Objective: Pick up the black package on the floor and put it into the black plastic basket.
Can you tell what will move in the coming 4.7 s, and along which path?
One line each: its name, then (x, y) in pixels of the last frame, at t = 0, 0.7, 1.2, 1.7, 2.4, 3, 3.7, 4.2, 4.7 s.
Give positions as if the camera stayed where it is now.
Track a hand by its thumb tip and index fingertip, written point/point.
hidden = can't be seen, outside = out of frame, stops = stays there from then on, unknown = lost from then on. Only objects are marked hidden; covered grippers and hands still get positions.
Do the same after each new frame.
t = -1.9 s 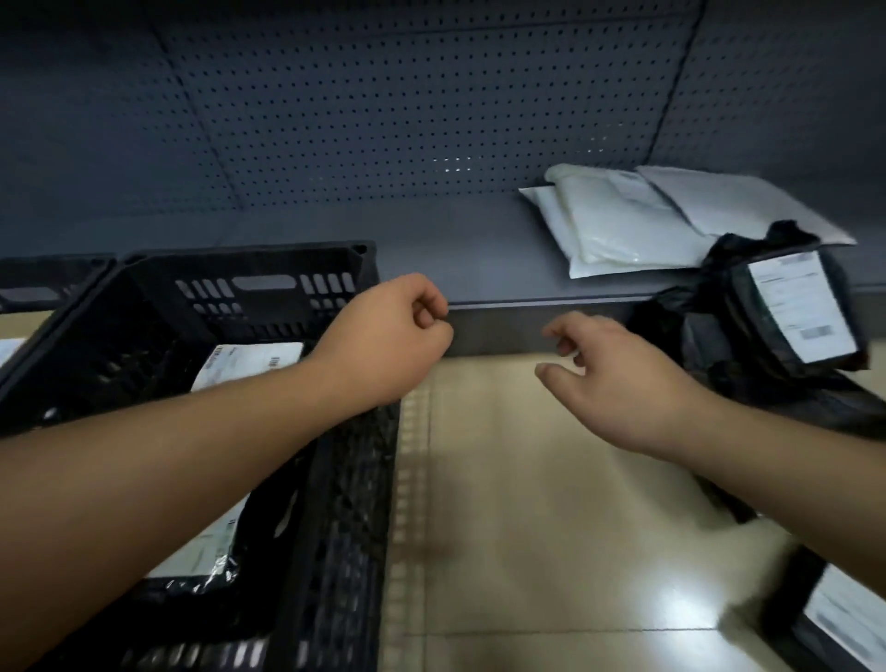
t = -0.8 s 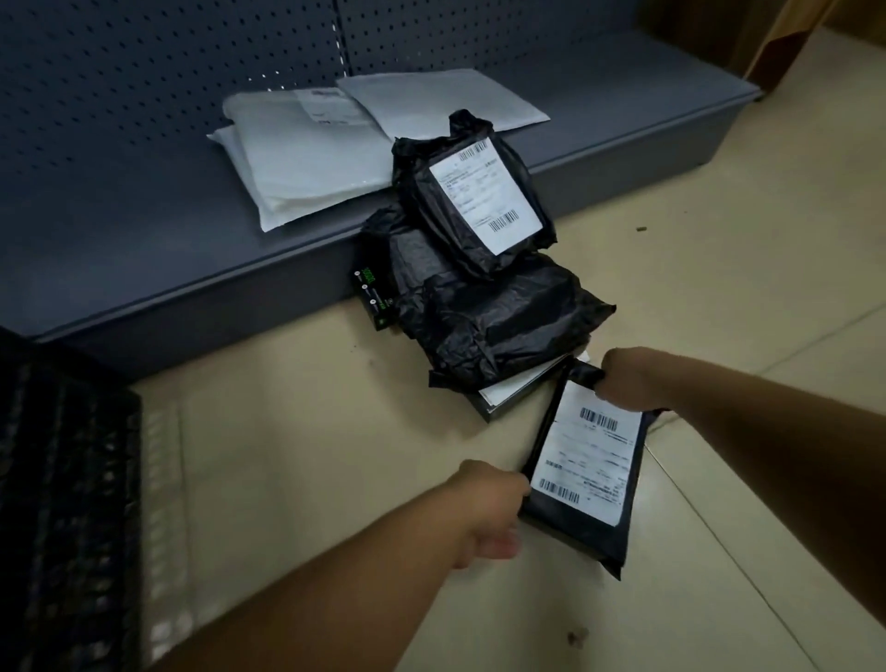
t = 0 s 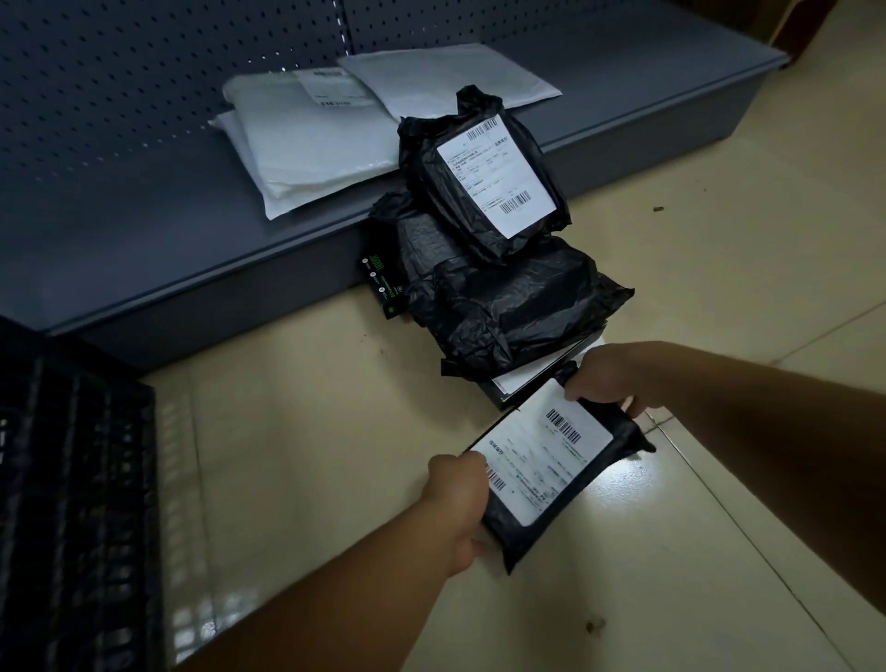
flat rectangular black package with white label: (554, 460) (386, 455) (190, 322) outside outside outside outside outside outside
left hand: (483, 469)/(501, 470) (243, 428)/(296, 444) outside/(29, 299) outside outside outside outside outside (8, 236)/outside
right hand: (573, 394)/(579, 403) (414, 411)/(433, 423) (214, 278)/(231, 296) outside outside outside outside outside (131, 212)/(180, 146)

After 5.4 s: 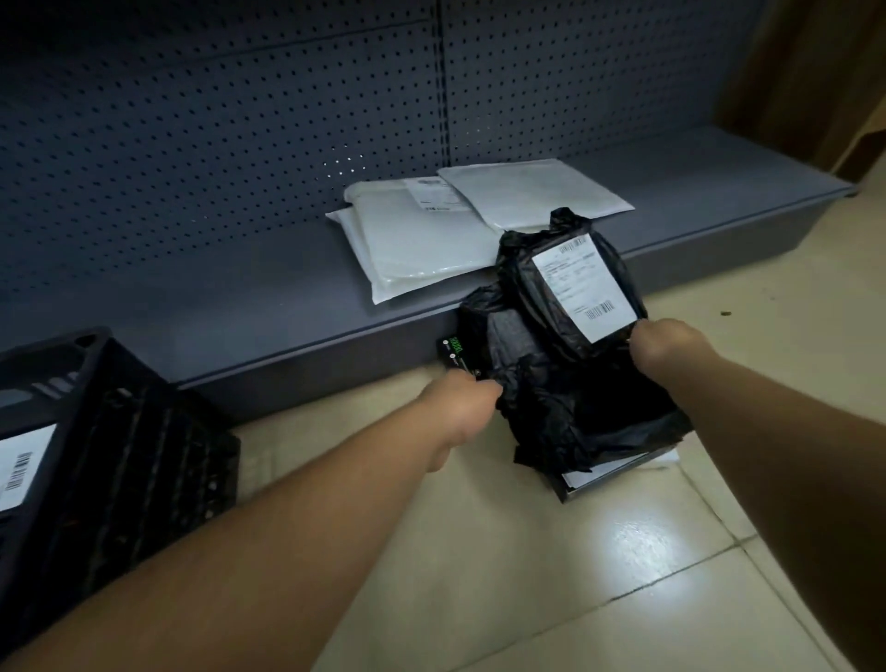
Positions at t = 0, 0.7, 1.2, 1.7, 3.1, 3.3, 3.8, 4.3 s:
rounded black package with white label: (573, 287) (574, 286) (560, 276) (445, 252) outside outside outside outside
left hand: (493, 388)/(492, 401) (567, 329)/(568, 336) (558, 311)/(564, 315) (408, 259)/(394, 234) outside outside outside outside
right hand: (657, 328)/(658, 340) (638, 295)/(643, 298) (599, 304)/(598, 296) (494, 274)/(496, 259) outside outside outside outside

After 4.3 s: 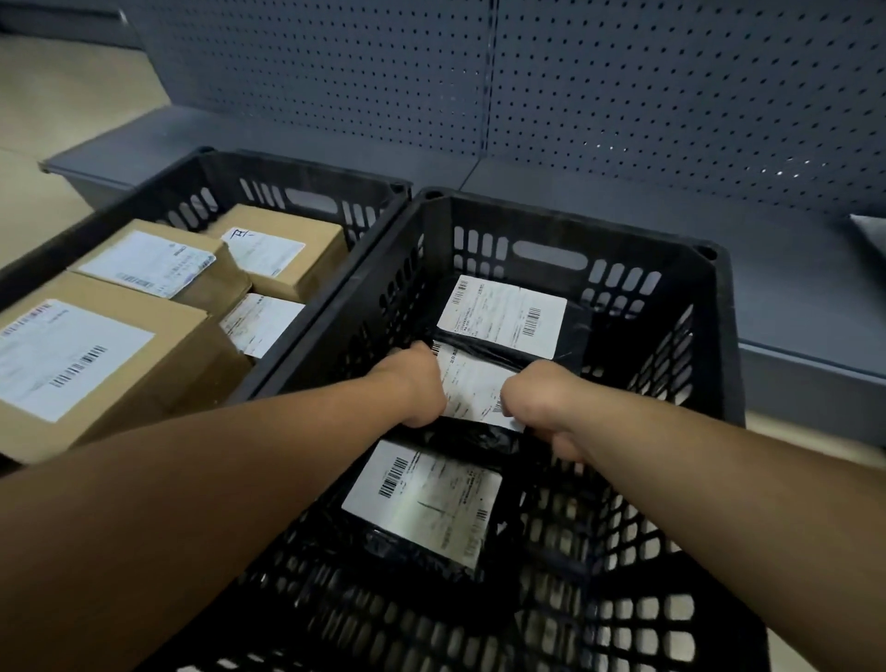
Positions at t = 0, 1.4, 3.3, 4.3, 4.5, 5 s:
crinkled black package with white label: hidden hidden outside outside outside (797, 262)
left hand: (423, 395)/(405, 359) (689, 315)/(676, 276) outside outside outside (790, 244)/(747, 187)
right hand: (516, 406)/(506, 409) (865, 311)/(849, 253) outside outside outside outside

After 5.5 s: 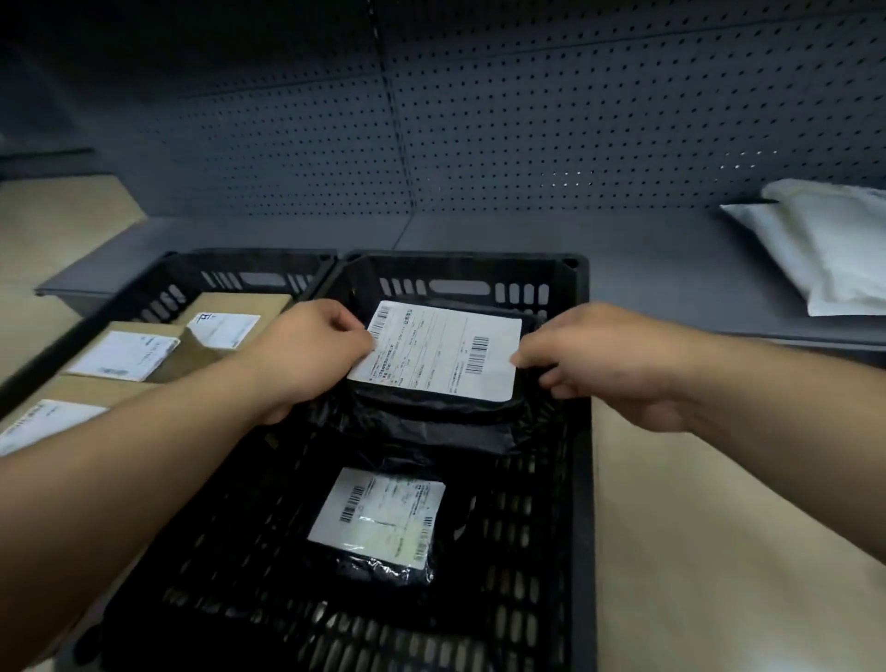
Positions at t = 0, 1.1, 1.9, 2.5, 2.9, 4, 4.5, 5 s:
crinkled black package with white label: (443, 371) (378, 498) (368, 509) stops
left hand: (371, 336)/(363, 344) (323, 491)/(318, 479) (408, 423)/(385, 409) (611, 325)/(572, 267) (805, 353)/(742, 303) outside outside outside
right hand: (507, 356)/(510, 361) (387, 516)/(384, 504) (446, 400)/(441, 379) (676, 332)/(670, 287) (842, 350)/(842, 324) unknown

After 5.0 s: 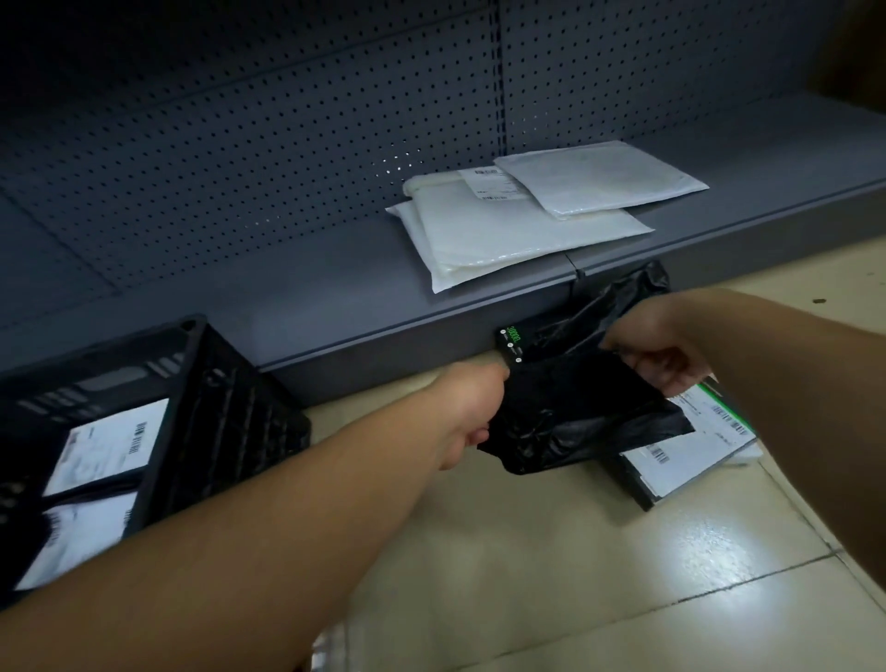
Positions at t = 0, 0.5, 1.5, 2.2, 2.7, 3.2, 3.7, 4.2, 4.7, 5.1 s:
wrinkled black package with white label: (579, 409) (318, 315) outside outside outside outside outside stops
left hand: (501, 372)/(513, 389) (288, 298)/(314, 323) outside outside (2, 583)/(31, 520) (2, 580)/(31, 524) (59, 455)/(68, 418) (240, 355)/(230, 312) (422, 342)/(407, 314) (513, 368)/(510, 372)
right hand: (604, 349)/(627, 367) (432, 251)/(440, 261) (100, 327)/(97, 338) (34, 527)/(61, 518) (85, 546)/(100, 554) (80, 547)/(115, 549) (75, 394)/(106, 351) (353, 298)/(381, 264) (620, 277)/(619, 292) (694, 316)/(688, 330)

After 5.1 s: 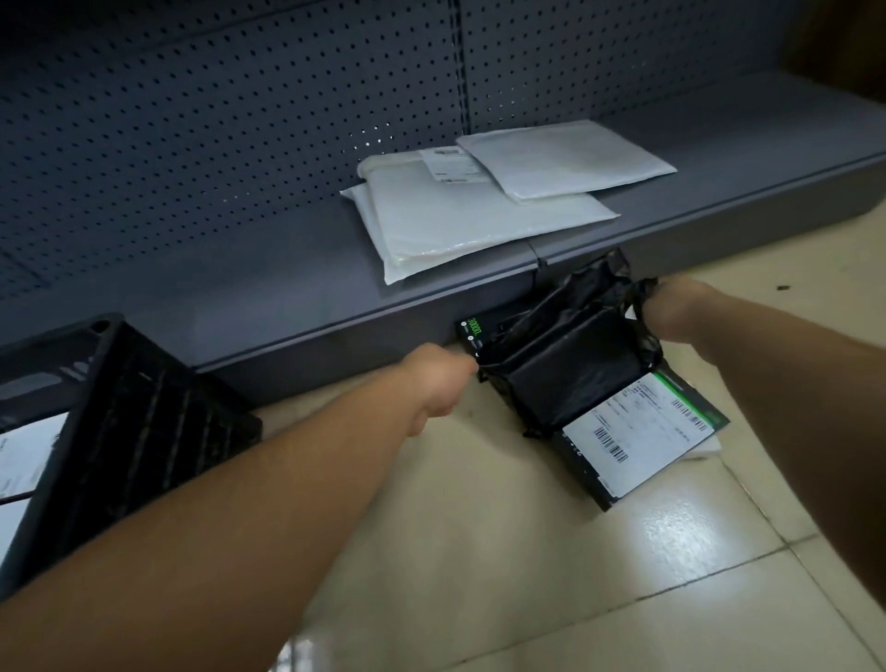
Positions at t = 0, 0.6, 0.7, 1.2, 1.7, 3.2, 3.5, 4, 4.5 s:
loosely wrapped black package with white label: (570, 353) (574, 357) (574, 356) (515, 291) (404, 297) outside outside outside outside
left hand: (467, 366)/(464, 371) (532, 368)/(528, 381) (529, 362)/(531, 377) (438, 285)/(440, 297) (282, 312)/(281, 319) outside outside outside outside
right hand: (656, 309)/(651, 324) (627, 324)/(620, 333) (626, 326)/(615, 340) (593, 272)/(577, 272) (475, 217)/(451, 261) outside outside outside outside

